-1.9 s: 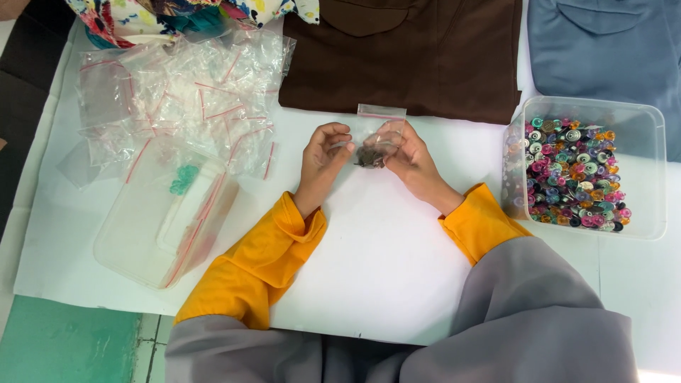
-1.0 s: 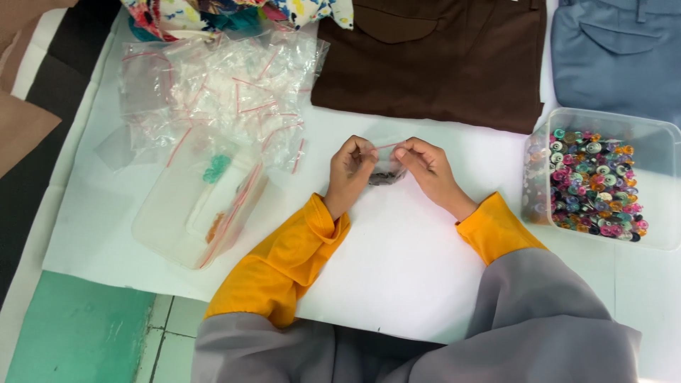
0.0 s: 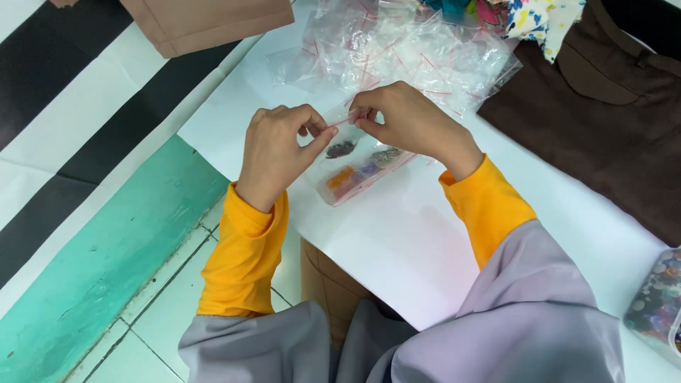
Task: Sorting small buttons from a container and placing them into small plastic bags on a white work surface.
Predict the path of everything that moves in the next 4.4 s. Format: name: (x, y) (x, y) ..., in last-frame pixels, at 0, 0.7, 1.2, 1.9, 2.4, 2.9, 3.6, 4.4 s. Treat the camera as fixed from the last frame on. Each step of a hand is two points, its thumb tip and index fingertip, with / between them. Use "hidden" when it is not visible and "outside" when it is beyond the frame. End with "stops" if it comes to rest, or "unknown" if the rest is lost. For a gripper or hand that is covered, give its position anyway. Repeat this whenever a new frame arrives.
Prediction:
left hand: (331, 130)/(322, 132) (330, 130)/(319, 136) (325, 132)/(315, 129) (378, 176)/(369, 148) (418, 211)/(418, 194) (474, 223)/(478, 210) outside outside
right hand: (361, 123)/(358, 123) (354, 107)/(356, 109) (350, 110)/(350, 106) (383, 137)/(383, 122) (424, 193)/(423, 184) (488, 220)/(491, 208) outside outside

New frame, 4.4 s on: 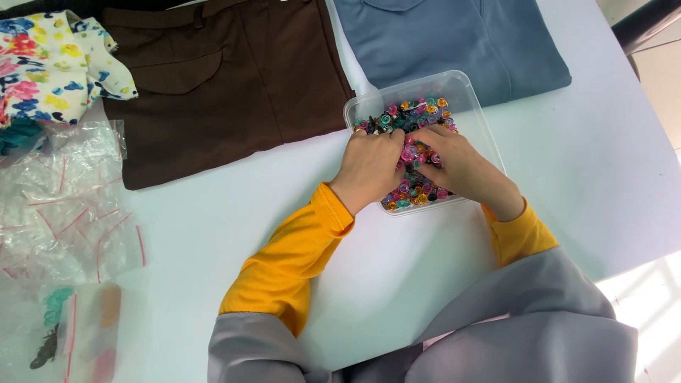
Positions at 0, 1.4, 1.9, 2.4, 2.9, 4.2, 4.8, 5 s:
small black button: hidden hidden hidden hidden hidden (336, 166) (282, 176) (280, 180)
left hand: (402, 167)/(397, 148) (391, 170)/(393, 148) (395, 149)/(404, 106) (398, 171)/(406, 150) (408, 188)/(397, 175) (340, 168)/(342, 160) (278, 184)/(285, 174) (279, 187)/(285, 175)
right hand: (420, 168)/(408, 143) (417, 167)/(410, 141) (432, 132)/(428, 124) (409, 173)/(407, 165) (415, 159)/(411, 152) (378, 246)/(375, 247) (301, 186)/(294, 179) (304, 181)/(296, 175)

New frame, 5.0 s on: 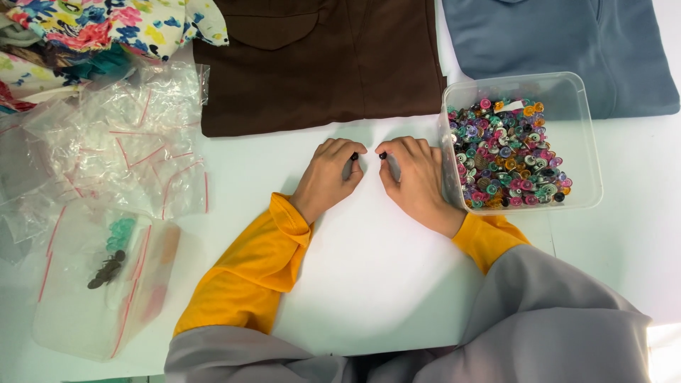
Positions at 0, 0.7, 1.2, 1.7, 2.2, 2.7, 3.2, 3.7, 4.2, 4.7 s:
left hand: (355, 163)/(365, 152) (354, 168)/(365, 152) (355, 170)/(365, 148) (431, 179)/(442, 149) (474, 148)/(482, 114) (474, 126)/(478, 120) (493, 99)/(506, 86) (497, 98)/(516, 86) (497, 108)/(525, 92) (495, 110)/(531, 85)
right hand: (383, 162)/(379, 154) (379, 164)/(377, 153) (379, 165)/(379, 152) (429, 186)/(405, 213) (493, 144)/(499, 101) (506, 131)/(509, 125) (531, 110)/(511, 96) (535, 101)/(519, 88) (547, 123)/(527, 132) (524, 131)/(523, 131)

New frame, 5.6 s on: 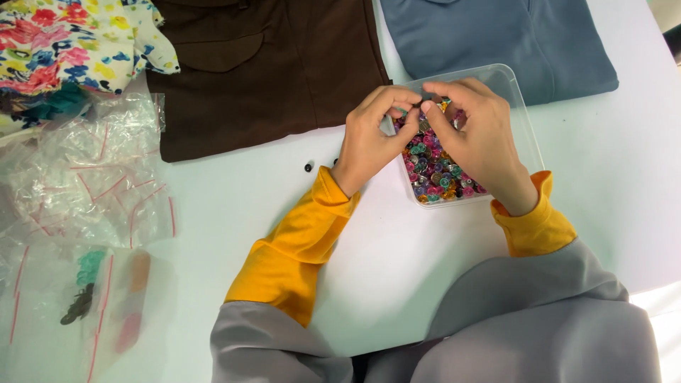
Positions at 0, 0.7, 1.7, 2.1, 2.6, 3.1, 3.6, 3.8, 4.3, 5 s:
left hand: (415, 110)/(419, 98) (245, 194)/(248, 188) (253, 196)/(253, 186) (253, 194)/(253, 184) (262, 192)/(256, 179) (273, 196)/(271, 183) (282, 203)/(282, 189) (315, 214)/(318, 198) (409, 159)/(412, 152) (426, 118)/(425, 107)
right hand: (428, 102)/(425, 86) (292, 237)/(288, 232) (273, 185)/(263, 180) (293, 179)/(285, 173) (303, 179)/(289, 168) (319, 173)/(310, 162) (307, 214)/(298, 203) (342, 236)/(327, 234) (412, 182)/(415, 140) (464, 116)/(459, 102)

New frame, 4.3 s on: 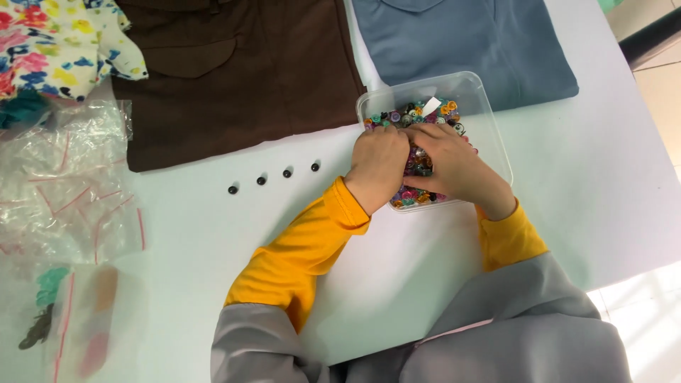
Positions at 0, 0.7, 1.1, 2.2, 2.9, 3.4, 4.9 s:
small black button: hidden hidden hidden hidden hidden (453, 107) (436, 121)
left hand: (393, 159)/(396, 152) (409, 118)/(407, 107) (418, 126)/(418, 116) (407, 127)/(418, 116) (422, 122)/(422, 110) (393, 132)/(412, 88) (402, 123)/(415, 103)
right hand: (397, 181)/(398, 139) (445, 115)/(440, 102) (456, 113)/(443, 100) (440, 146)/(438, 138) (435, 118)/(427, 118) (455, 112)/(445, 105) (438, 122)/(431, 114)

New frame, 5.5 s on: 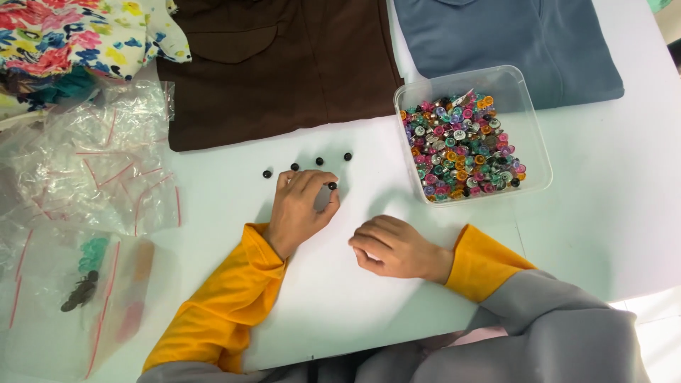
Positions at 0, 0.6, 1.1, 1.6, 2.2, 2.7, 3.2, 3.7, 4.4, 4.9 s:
small black button: (407, 146) (350, 172) (349, 172) (349, 171) (349, 171) hidden hidden hidden hidden hidden
left hand: (335, 189)/(337, 182) (321, 184)/(323, 174) (325, 184)/(322, 174) (377, 187)/(382, 173) (436, 148)/(439, 109) (440, 137)/(445, 122) (455, 99)/(459, 94) (457, 131)/(480, 98) (424, 145)/(426, 131) (440, 125)/(448, 116)
right hand: (356, 244)/(350, 242) (348, 177)/(343, 169) (350, 180)/(347, 169) (402, 208)/(384, 206) (457, 147)/(444, 109) (464, 138)/(457, 119) (490, 115)/(480, 98) (491, 110)/(485, 94) (472, 147)/(458, 125) (478, 127)/(472, 111)

